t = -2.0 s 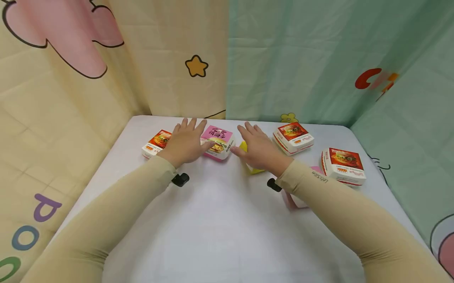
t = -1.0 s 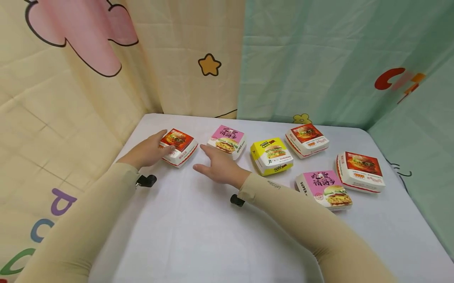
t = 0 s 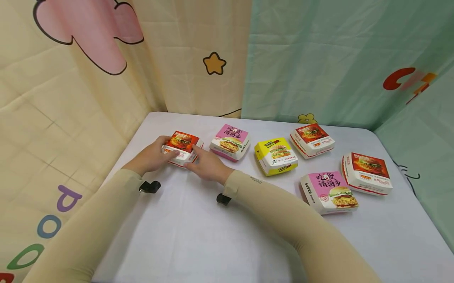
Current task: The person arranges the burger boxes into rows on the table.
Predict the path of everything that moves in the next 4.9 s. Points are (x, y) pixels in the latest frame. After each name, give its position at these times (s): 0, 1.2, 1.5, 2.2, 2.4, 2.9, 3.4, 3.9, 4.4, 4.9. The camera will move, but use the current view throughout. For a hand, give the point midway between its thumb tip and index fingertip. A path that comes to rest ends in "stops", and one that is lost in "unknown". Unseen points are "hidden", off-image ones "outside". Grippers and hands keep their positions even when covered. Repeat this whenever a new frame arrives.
red and white burger box: (182, 149) (191, 170) (197, 174) (208, 174) stops
left hand: (173, 145) (181, 166) (188, 170) (199, 171) (200, 170) (200, 168) (200, 168) (200, 169) (200, 169) (199, 165)
right hand: (186, 155) (198, 172) (205, 175) (216, 177) (217, 176) (216, 174) (216, 174) (216, 174) (216, 174) (218, 170)

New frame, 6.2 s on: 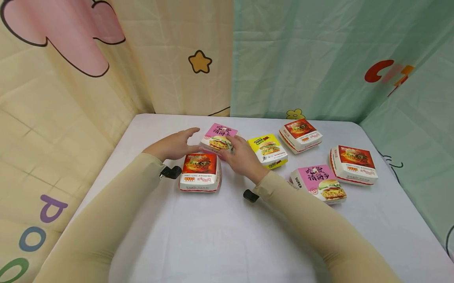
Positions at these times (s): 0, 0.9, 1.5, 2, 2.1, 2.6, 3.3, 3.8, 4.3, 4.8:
pink and white burger box: (219, 140) (220, 140) (219, 140) (216, 139) (215, 139) (210, 138) (206, 137) stops
left hand: (199, 139) (209, 143) (208, 144) (205, 143) (204, 143) (198, 142) (194, 138) stops
right hand: (221, 144) (224, 142) (224, 143) (222, 141) (221, 141) (216, 139) (213, 138) stops

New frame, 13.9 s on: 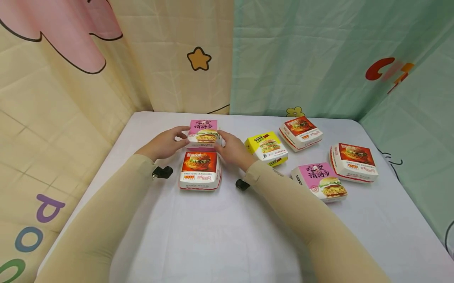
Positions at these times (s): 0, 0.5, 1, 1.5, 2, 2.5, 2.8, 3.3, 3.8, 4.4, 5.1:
yellow burger box: (267, 149) (267, 149) (267, 149) (267, 149) (267, 149) (266, 149) (266, 150) (260, 148) (253, 143) (249, 137) (247, 137)
left hand: (188, 135) (188, 132) (193, 130) (212, 131) (247, 148) (260, 150) (257, 148) (251, 143) (245, 139) (239, 135) (237, 134)
right hand: (213, 137) (213, 137) (218, 133) (250, 119) (272, 135) (274, 148) (273, 150) (268, 148) (260, 143) (254, 137) (253, 136)

